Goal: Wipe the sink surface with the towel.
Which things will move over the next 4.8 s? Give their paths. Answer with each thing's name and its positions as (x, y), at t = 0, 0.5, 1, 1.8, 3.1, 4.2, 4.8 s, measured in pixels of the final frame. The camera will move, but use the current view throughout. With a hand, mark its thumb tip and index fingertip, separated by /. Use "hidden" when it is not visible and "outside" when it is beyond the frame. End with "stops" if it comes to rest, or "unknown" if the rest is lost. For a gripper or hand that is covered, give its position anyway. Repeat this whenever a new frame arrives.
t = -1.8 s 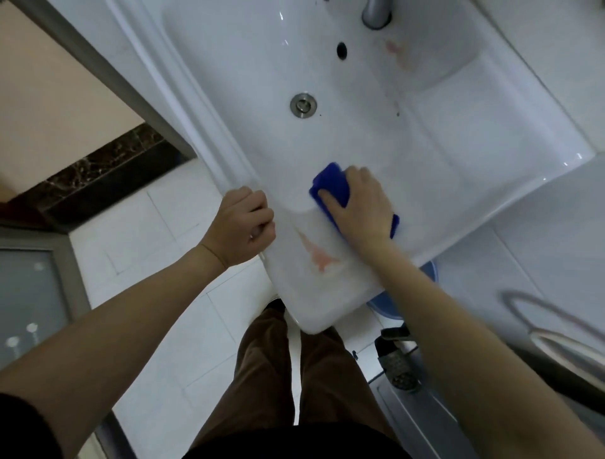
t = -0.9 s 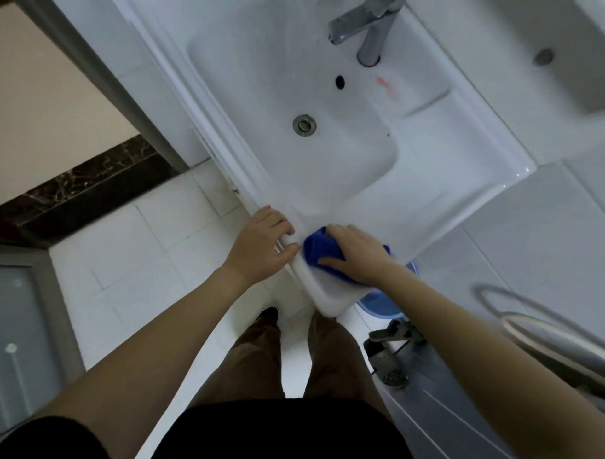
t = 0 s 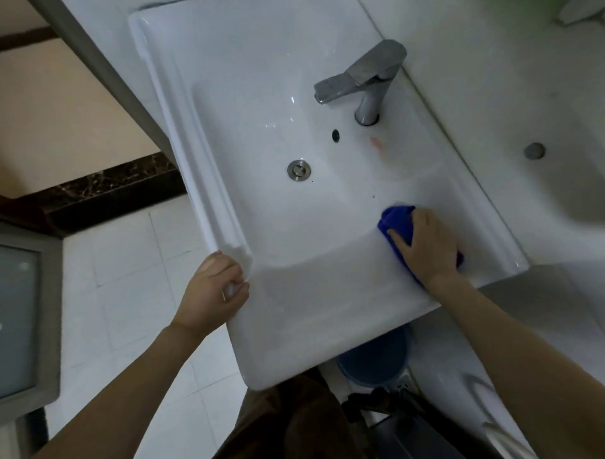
blue towel: (403, 232) (340, 261) (318, 271) (316, 345) outside outside (15, 212)
left hand: (244, 280)/(234, 284) (240, 278)/(233, 285) (236, 277)/(231, 286) (178, 368)/(191, 348) outside outside outside
right hand: (392, 228)/(413, 219) (329, 259)/(346, 250) (307, 269)/(324, 260) (289, 327)/(299, 329) outside outside (33, 193)/(29, 214)

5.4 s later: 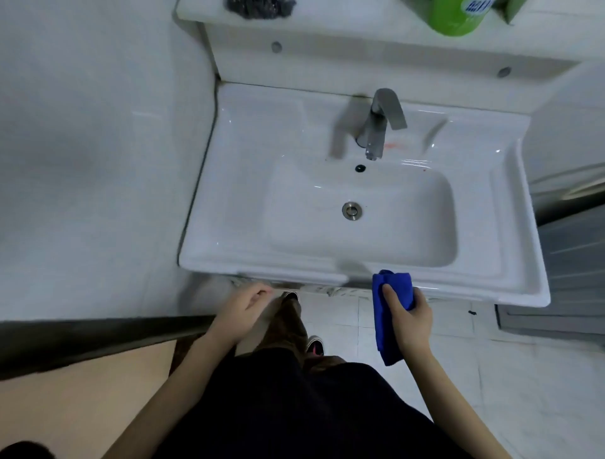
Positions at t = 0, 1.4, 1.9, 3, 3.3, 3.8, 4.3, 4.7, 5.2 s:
blue towel: (389, 310) (319, 222) (308, 221) (362, 210) (426, 207) (300, 241) (344, 244) (307, 189) (308, 141)
left hand: (268, 296)/(275, 297) (260, 185)/(264, 171) (260, 186)/(264, 172) (260, 184)/(264, 173) (255, 188)/(262, 173) (252, 188)/(258, 175) (259, 184)/(264, 173) stops
right hand: (386, 288)/(392, 301) (312, 218)/(324, 214) (300, 218)/(312, 215) (358, 210)/(367, 206) (429, 214)/(432, 202) (291, 240)/(304, 242) (336, 242)/(350, 243) (304, 182)/(313, 185) (304, 134)/(315, 138)

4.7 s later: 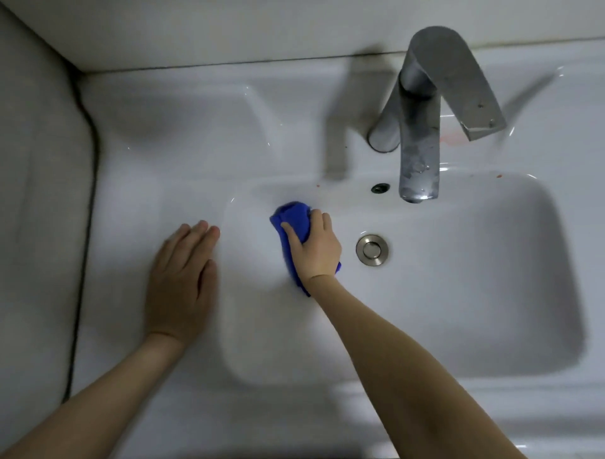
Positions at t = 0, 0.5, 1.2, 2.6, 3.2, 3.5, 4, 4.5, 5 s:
blue towel: (295, 232) (279, 159) (346, 145) (239, 164) (345, 144) (253, 193) (351, 264) (518, 225) (483, 150)
left hand: (206, 259)/(211, 229) (207, 260)/(212, 230) (205, 261)/(212, 231) (206, 260)/(213, 229) (205, 259)/(213, 228) (205, 260)/(212, 229) (205, 260)/(212, 233) (312, 200)/(310, 166) (339, 175)/(329, 149)
right hand: (287, 222)/(303, 221) (269, 148)/(291, 150) (344, 135)/(357, 152) (229, 164)/(247, 153) (345, 136)/(359, 147) (246, 199)/(256, 182) (347, 238)/(354, 245) (516, 192)/(527, 199) (482, 136)/(494, 141)

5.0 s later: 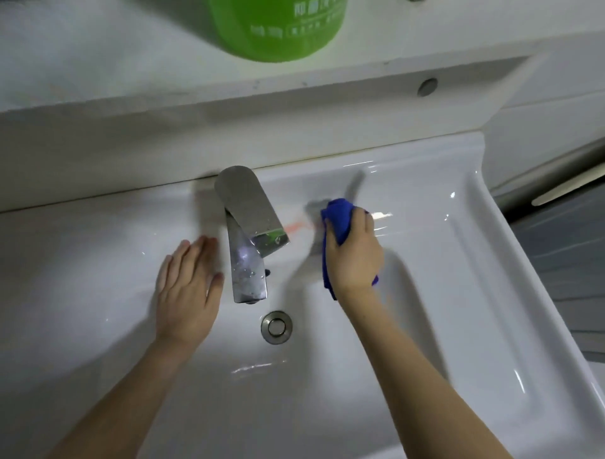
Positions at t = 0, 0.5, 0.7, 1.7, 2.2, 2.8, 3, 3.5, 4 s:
blue towel: (337, 230) (333, 224) (291, 246) (381, 241) (308, 235) (290, 260) (332, 243) (293, 282) (339, 349)
left hand: (213, 273)/(208, 246) (212, 272)/(208, 244) (214, 272)/(210, 244) (215, 272)/(210, 244) (214, 271)/(208, 243) (216, 273)/(210, 244) (214, 272)/(210, 243) (215, 275)/(211, 243) (190, 255)/(201, 257)
right hand: (332, 220)/(345, 221) (323, 214)/(337, 219) (276, 232)/(285, 232) (369, 243)/(385, 244) (304, 229)/(312, 220) (281, 223)/(286, 224) (323, 230)/(332, 225) (285, 240)/(290, 235) (324, 313)/(329, 314)

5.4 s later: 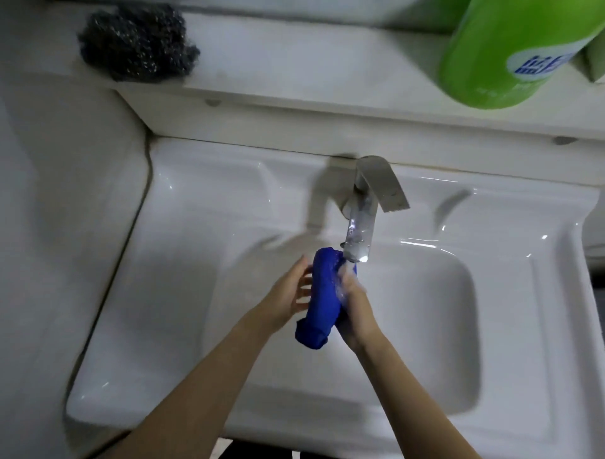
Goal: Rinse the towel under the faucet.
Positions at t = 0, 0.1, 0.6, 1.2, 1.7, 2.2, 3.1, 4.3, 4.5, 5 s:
blue towel: (323, 296) (318, 292) (333, 297) (368, 305) (324, 317) (345, 335) (336, 317) (320, 325) (346, 315) (326, 321)
left hand: (311, 259)/(327, 275) (323, 258)/(341, 272) (335, 269)/(333, 270) (347, 257)/(352, 273) (318, 272)/(333, 287) (339, 278)/(349, 288) (322, 277)/(332, 289) (315, 277)/(321, 284) (326, 285)/(338, 294) (313, 271)/(325, 283)
right hand: (338, 263)/(319, 270) (331, 259)/(319, 265) (367, 266)/(368, 281) (396, 278)/(396, 292) (328, 278)/(331, 304) (330, 274)/(342, 291) (337, 268)/(343, 290) (319, 288)/(325, 310) (334, 261)/(337, 282) (324, 282)/(334, 306)

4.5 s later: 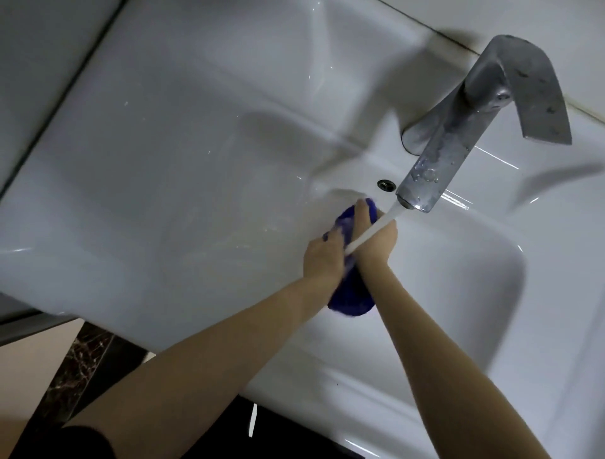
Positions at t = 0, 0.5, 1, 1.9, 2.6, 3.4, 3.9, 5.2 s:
blue towel: (352, 270) (326, 268) (329, 271) (312, 234) (306, 251) (303, 259) (331, 278) (371, 329)
left hand: (340, 226)/(350, 241) (330, 204)/(340, 224) (336, 224)/(345, 239) (279, 182)/(293, 204) (274, 200)/(294, 224) (297, 197)/(308, 219) (307, 188)/(339, 223) (320, 282)/(364, 267)
right hand: (361, 201)/(357, 228) (343, 222)/(343, 255) (341, 215)/(334, 241) (358, 196)/(343, 217) (355, 214)/(338, 232) (554, 162)/outside (477, 268)/(449, 256) (345, 377)/(359, 376)

